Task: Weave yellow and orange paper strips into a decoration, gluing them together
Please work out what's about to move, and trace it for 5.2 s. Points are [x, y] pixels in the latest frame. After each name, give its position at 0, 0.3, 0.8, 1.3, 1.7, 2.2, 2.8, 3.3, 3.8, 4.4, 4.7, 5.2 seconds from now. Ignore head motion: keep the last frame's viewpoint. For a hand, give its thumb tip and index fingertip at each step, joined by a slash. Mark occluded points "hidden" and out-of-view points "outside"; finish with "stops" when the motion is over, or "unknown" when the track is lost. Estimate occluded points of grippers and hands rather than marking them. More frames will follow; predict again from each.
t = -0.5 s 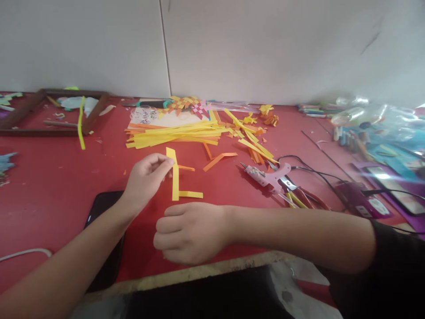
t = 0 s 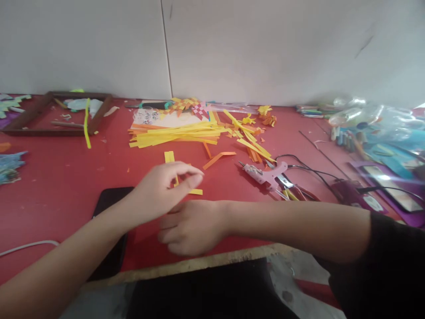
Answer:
woven yellow and orange paper strips: [171, 160] [171, 160] [171, 160] [171, 160] [174, 174] [175, 172] [179, 188] [180, 187] [184, 182] [183, 177] [191, 176] [186, 169]
folded yellow paper strip: [196, 191] [196, 191] [196, 191] [196, 191] [185, 190] [197, 186] [207, 171] [208, 180] [208, 189] [209, 177] [217, 167] [212, 176]
left hand: [199, 179]/[199, 177] [220, 212]/[221, 209] [179, 139]/[177, 154] [180, 149]/[174, 158] [164, 170]/[176, 159] [170, 171]/[176, 170] [176, 184]/[184, 182] [181, 188]/[175, 187] [186, 182]/[182, 170] [180, 181]/[188, 170] [185, 174]/[187, 175] [182, 169]/[180, 172]

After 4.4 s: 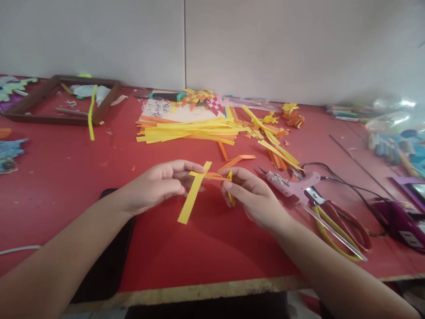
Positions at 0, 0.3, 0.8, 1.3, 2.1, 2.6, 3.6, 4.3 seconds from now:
woven yellow and orange paper strips: [197, 183] [206, 183] [201, 173] [211, 189] [204, 189] [204, 188] [205, 187] [208, 185]
folded yellow paper strip: [230, 188] [242, 176] [234, 186] [225, 185] [216, 186] [222, 192] [218, 189] [224, 182]
left hand: [193, 188]/[202, 175] [200, 180]/[201, 181] [197, 174]/[193, 176] [203, 190]/[202, 191] [201, 184]/[198, 178] [205, 192]/[202, 180] [207, 194]/[207, 175] [210, 194]/[207, 174]
right hand: [224, 183]/[220, 176] [226, 185]/[222, 170] [226, 184]/[218, 173] [219, 186]/[210, 179] [228, 189]/[215, 187] [217, 195]/[218, 181] [213, 193]/[220, 168] [212, 190]/[210, 184]

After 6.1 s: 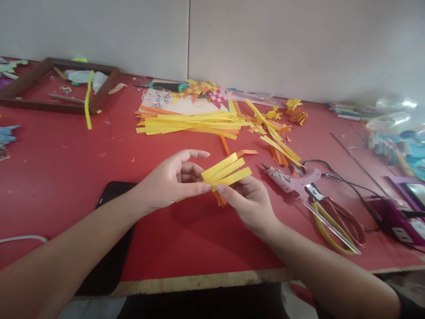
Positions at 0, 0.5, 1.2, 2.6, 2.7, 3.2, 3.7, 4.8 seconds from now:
woven yellow and orange paper strips: [219, 174] [219, 174] [223, 177] [216, 181] [213, 185] [205, 218] [209, 207] [212, 197]
folded yellow paper strip: [234, 176] [234, 177] [236, 182] [225, 192] [225, 197] [213, 237] [209, 222] [202, 208]
left hand: [213, 186]/[208, 157] [213, 187]/[208, 158] [213, 184]/[209, 159] [211, 185]/[203, 185] [208, 190]/[199, 188] [195, 220]/[195, 214] [208, 200]/[204, 201] [211, 183]/[206, 179]
right hand: [217, 186]/[215, 180] [215, 187]/[213, 181] [218, 186]/[213, 181] [238, 181]/[222, 168] [250, 170]/[227, 166] [206, 210]/[212, 212] [208, 199]/[214, 204] [214, 189]/[220, 195]

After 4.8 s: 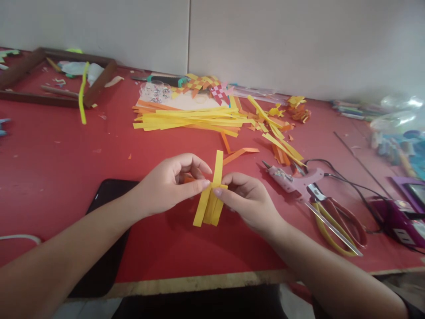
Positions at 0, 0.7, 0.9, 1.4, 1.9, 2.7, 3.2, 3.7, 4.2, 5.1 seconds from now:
woven yellow and orange paper strips: [211, 197] [213, 197] [214, 197] [212, 198] [209, 189] stops
folded yellow paper strip: [201, 208] [204, 208] [209, 211] [205, 213] [201, 200] [201, 201] [201, 202] [200, 196] stops
left hand: [211, 182]/[205, 177] [214, 184]/[209, 180] [215, 186]/[210, 182] [214, 189]/[208, 178] [207, 176]/[197, 165] [208, 178]/[198, 167] [207, 178]/[198, 168] [201, 171]/[191, 162] [200, 172]/[189, 164] [201, 174]/[188, 167]
right hand: [213, 188]/[220, 194] [213, 191]/[215, 195] [214, 192]/[216, 196] [211, 195]/[212, 199] [219, 182]/[219, 192] [218, 179]/[220, 189] [218, 179]/[219, 189] [213, 187]/[218, 195] [215, 183]/[221, 199] [208, 189]/[218, 191]

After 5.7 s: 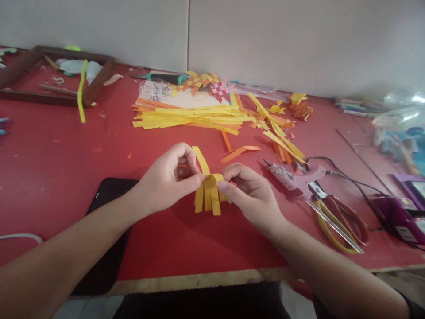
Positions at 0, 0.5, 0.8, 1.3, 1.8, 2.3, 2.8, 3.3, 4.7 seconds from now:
woven yellow and orange paper strips: [209, 188] [210, 185] [213, 180] [216, 181] [214, 197] [213, 194] [220, 190] [221, 199] [211, 204]
left hand: [204, 177]/[191, 168] [205, 176]/[191, 170] [203, 184]/[197, 182] [204, 196]/[202, 203] [208, 183]/[193, 178] [207, 178]/[191, 171] [203, 194]/[194, 203] [202, 204]/[202, 217] [210, 183]/[193, 176]
right hand: [217, 181]/[226, 188] [247, 170]/[226, 185] [234, 176]/[235, 177] [225, 194]/[217, 193] [237, 187]/[222, 189] [227, 189]/[222, 177] [227, 190]/[224, 188] [224, 201]/[223, 198] [224, 191]/[227, 189]

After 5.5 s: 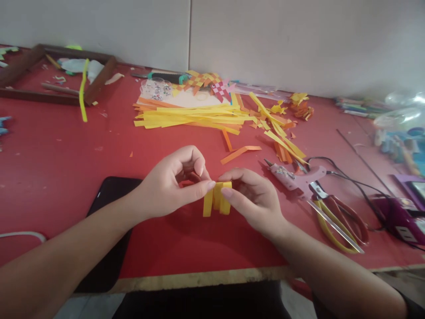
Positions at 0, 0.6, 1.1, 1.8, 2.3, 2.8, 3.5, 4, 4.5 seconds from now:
woven yellow and orange paper strips: [216, 197] [214, 199] [216, 203] [221, 192] [215, 183] [214, 171] [202, 178] stops
left hand: [213, 183]/[196, 176] [214, 186]/[198, 180] [216, 185]/[203, 180] [221, 195]/[212, 185] [216, 178]/[208, 164] [197, 161]/[203, 165] [213, 173]/[205, 175] [214, 170]/[204, 174] [213, 176]/[204, 171]
right hand: [221, 189]/[222, 184] [220, 189]/[222, 192] [216, 192]/[222, 195] [218, 187]/[222, 189] [224, 175]/[226, 179] [225, 176]/[231, 176] [246, 180]/[247, 172] [310, 183]/[290, 168] unknown

